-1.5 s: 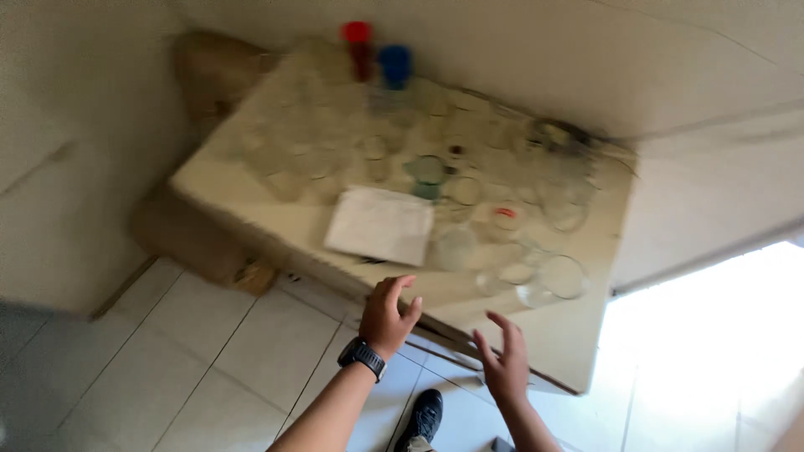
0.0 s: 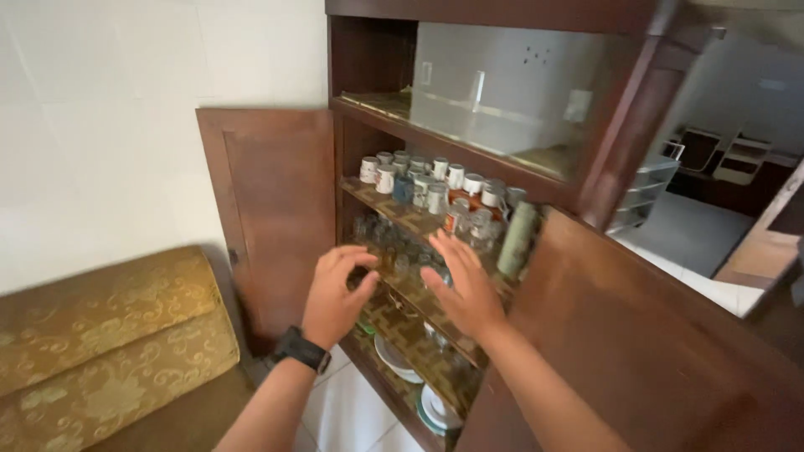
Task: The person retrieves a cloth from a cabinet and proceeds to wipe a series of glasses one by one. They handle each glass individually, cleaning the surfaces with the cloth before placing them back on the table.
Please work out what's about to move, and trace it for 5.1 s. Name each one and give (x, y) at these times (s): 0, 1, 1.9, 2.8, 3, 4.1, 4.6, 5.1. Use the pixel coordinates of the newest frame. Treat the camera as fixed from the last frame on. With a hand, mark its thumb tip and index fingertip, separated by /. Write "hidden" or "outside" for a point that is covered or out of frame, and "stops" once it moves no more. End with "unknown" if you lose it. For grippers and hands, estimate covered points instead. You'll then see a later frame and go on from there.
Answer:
tall clear drinking glass: hidden hidden (458, 54) (320, 35) (342, 88) outside hidden hidden
left hand: (373, 276)/(369, 259) (356, 50)/(360, 37) (474, 33)/(478, 19) (299, 29)/(324, 31) (316, 95)/(359, 89) outside unknown
right hand: (427, 272)/(436, 238) (320, 36)/(329, 15) (424, 6)/(447, 20) (310, 20)/(372, 21) (317, 69)/(394, 74) unknown

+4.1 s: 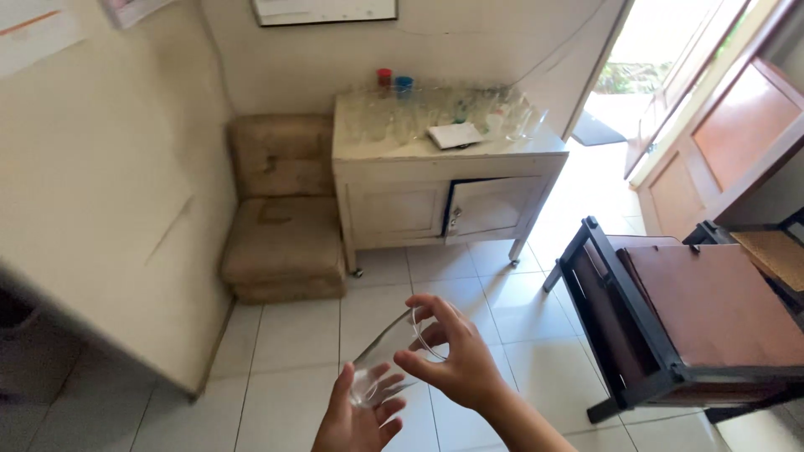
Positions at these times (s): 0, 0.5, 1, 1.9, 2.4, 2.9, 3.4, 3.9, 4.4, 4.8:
tall clear drinking glass: (396, 355) (470, 215) (454, 182) (452, 181) (563, 192) (633, 234) (624, 213) (531, 166) (492, 143) (465, 147)
dark cloth with white swirls: hidden (462, 155) (462, 155) (466, 174) (580, 199) (654, 241) (653, 209) (554, 147) (477, 145) (469, 135)
folded white cloth: (455, 134) (455, 134) (455, 134) (463, 149) (606, 185) (677, 266) (717, 238) hidden hidden hidden
left hand: (346, 368)/(384, 371) (445, 200)/(463, 215) (439, 165)/(448, 181) (436, 170)/(452, 176) (563, 176)/(566, 194) (639, 214)/(632, 240) (623, 195)/(625, 214) (523, 147)/(528, 161) (488, 125)/(484, 137) (455, 133)/(453, 140)
right hand: (398, 357)/(412, 305) (470, 232)/(494, 195) (483, 172)/(484, 164) (486, 178)/(481, 176) (594, 210)/(588, 212) (687, 276)/(677, 278) (671, 214)/(644, 218) (562, 144)/(555, 146) (475, 136)/(473, 151) (468, 119)/(469, 136)

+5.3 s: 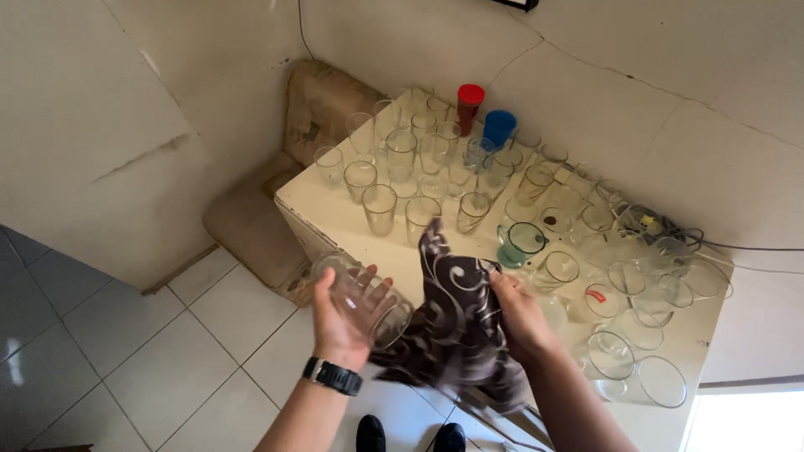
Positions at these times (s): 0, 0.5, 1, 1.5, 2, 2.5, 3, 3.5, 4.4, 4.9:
tall clear drinking glass: (362, 301) (350, 310) (362, 315) (352, 346) (339, 376) (313, 278) (340, 295) (346, 303) (362, 276) (354, 274)
dark cloth with white swirls: (455, 326) (457, 334) (446, 338) (417, 356) (408, 319) (428, 325) (423, 348) (388, 362) (358, 304) (369, 331)
left hand: (328, 269)/(359, 267) (319, 280)/(356, 270) (363, 286)/(372, 276) (366, 336)/(389, 300) (353, 370)/(370, 337) (284, 265)/(315, 263) (308, 270)/(336, 274) (313, 276)/(341, 276) (337, 256)/(359, 231) (316, 252)/(348, 233)
right hand: (495, 277)/(477, 285) (498, 292)/(473, 296) (516, 278)/(485, 285) (421, 313)/(403, 328) (429, 292)/(417, 284) (466, 272)/(459, 271) (375, 351)/(370, 317) (382, 330)/(407, 295) (372, 314)/(355, 279) (367, 380)/(371, 313)

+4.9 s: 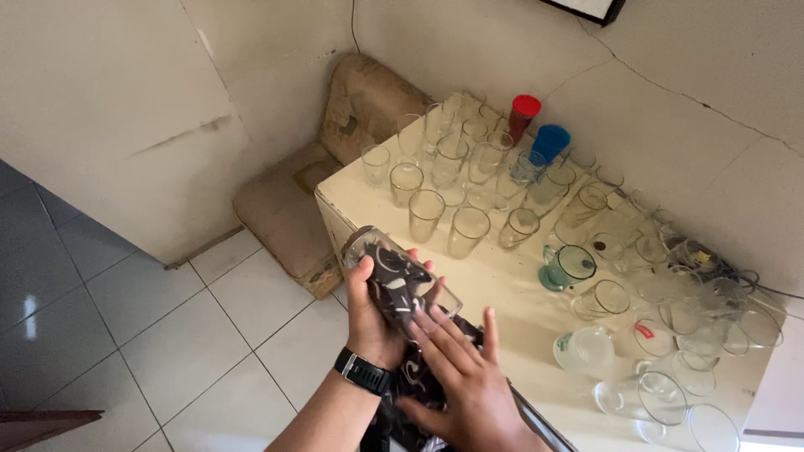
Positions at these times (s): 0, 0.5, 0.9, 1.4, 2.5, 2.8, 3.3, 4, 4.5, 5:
tall clear drinking glass: (401, 284) (425, 284) (413, 273) (374, 249) (378, 247) (394, 264) (392, 263) (390, 262) (371, 260) (396, 275)
dark cloth with white swirls: (415, 345) (415, 366) (409, 351) (425, 360) (416, 294) (408, 327) (427, 284) (419, 353) (461, 339) (435, 345)
left hand: (367, 259)/(395, 239) (400, 273)/(424, 219) (386, 252)/(415, 239) (355, 227)/(379, 215) (336, 224)/(395, 228) (401, 282)/(410, 232) (436, 321)/(433, 288) (371, 256)/(390, 231) (311, 238)/(360, 233) (344, 250)/(386, 244)
right hand: (408, 396)/(419, 327) (472, 348)/(424, 290) (401, 382)/(411, 300) (447, 307)/(434, 288) (385, 351)/(390, 333) (419, 300)/(443, 264) (411, 328)/(412, 303) (468, 283)/(438, 281) (494, 294)/(494, 264) (435, 321)/(449, 294)

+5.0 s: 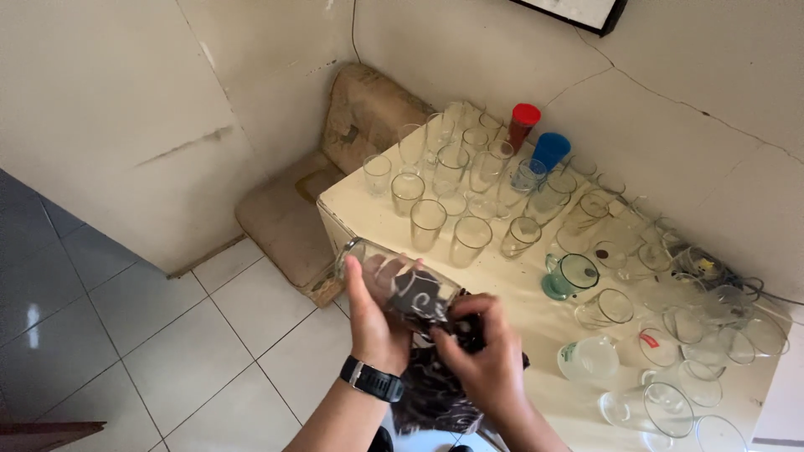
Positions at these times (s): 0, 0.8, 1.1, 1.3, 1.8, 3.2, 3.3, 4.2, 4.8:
tall clear drinking glass: (398, 286) (389, 289) (412, 289) (409, 283) (425, 283) hidden hidden hidden (391, 276)
dark cloth with white swirls: (437, 358) (425, 319) (413, 323) (419, 368) (426, 345) (389, 306) (399, 328) (428, 360) (413, 376)
left hand: (346, 261)/(388, 255) (341, 256)/(395, 259) (368, 258)/(418, 259) (360, 263)/(406, 243) (390, 265)/(414, 257) (370, 277)/(403, 264) (373, 287)/(403, 274) (406, 292)/(435, 287) (352, 251)/(376, 236)
right hand: (438, 333)/(451, 306) (412, 390)/(422, 329) (388, 383)/(397, 290) (428, 343)/(406, 290) (434, 320)/(420, 295) (386, 347)/(391, 308) (383, 314)/(396, 261) (423, 293)/(436, 281) (448, 331)/(448, 313)

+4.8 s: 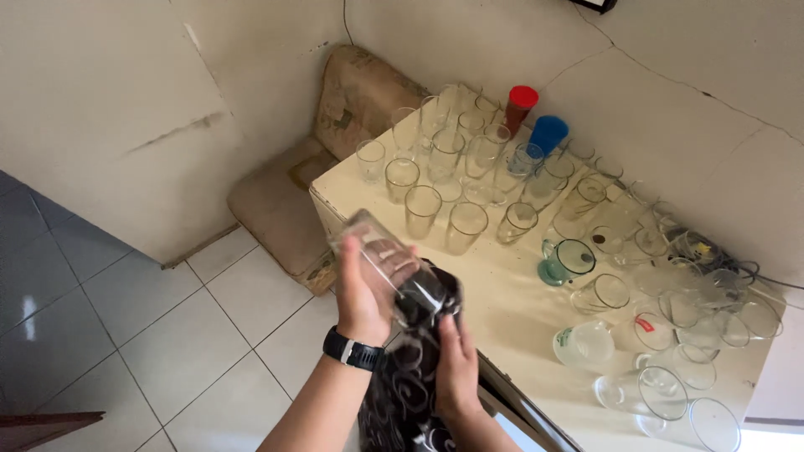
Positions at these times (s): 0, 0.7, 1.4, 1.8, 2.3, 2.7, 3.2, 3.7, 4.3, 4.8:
tall clear drinking glass: (387, 265) (390, 283) (399, 289) (405, 291) (418, 294) (427, 286) (503, 333) (509, 326) (507, 291) (502, 288)
dark cloth with white swirls: (412, 364) (438, 362) (428, 335) (439, 354) (410, 311) (423, 374) (498, 439) (503, 392) stops
left hand: (346, 240)/(371, 225) (330, 256)/(373, 258) (337, 261)/(382, 266) (344, 260)/(389, 265) (371, 259)/(415, 269) (383, 244)/(420, 255) (468, 295)/(500, 329) (479, 298)/(496, 324) (477, 316)/(488, 272) (479, 314)/(480, 272)
right hand: (447, 319)/(446, 301) (451, 325)/(456, 303) (425, 358)/(429, 319) (436, 324)/(472, 305) (423, 349)/(408, 305) (461, 357)/(452, 333) (503, 390)/(532, 346) (484, 338)/(526, 308) (481, 303)/(519, 287) (475, 310)/(526, 290)

